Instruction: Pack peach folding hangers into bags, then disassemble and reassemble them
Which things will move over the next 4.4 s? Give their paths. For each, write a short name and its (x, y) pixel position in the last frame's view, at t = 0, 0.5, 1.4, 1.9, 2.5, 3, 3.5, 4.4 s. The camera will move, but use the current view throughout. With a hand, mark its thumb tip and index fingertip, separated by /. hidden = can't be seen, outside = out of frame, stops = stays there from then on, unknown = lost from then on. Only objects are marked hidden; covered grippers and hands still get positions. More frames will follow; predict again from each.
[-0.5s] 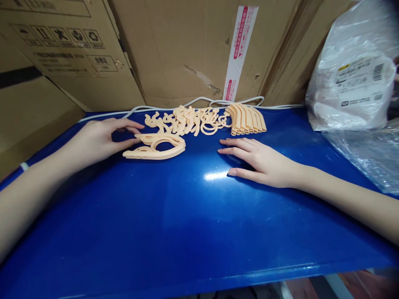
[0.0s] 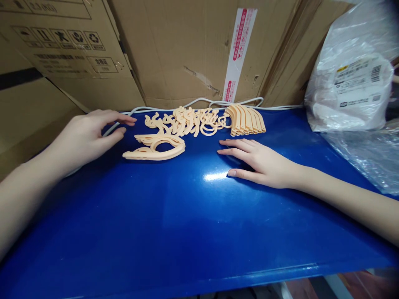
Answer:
curved peach hanger arm pieces: (257, 116) (257, 116) (257, 116) (257, 116) (258, 115) (267, 117) (285, 139) (223, 176)
left hand: (127, 127)/(134, 123) (178, 157)/(184, 141) (216, 172)/(214, 152) (214, 172)/(213, 153) (212, 173)/(212, 154) (212, 173)/(211, 153) (211, 174)/(211, 154) (216, 178)/(212, 176)
right hand: (229, 175)/(218, 154) (229, 175)/(218, 154) (230, 176)/(219, 153) (260, 112)/(254, 116) (255, 116)/(259, 111) (260, 119)/(268, 118) (283, 141)/(289, 145) (229, 185)/(223, 176)

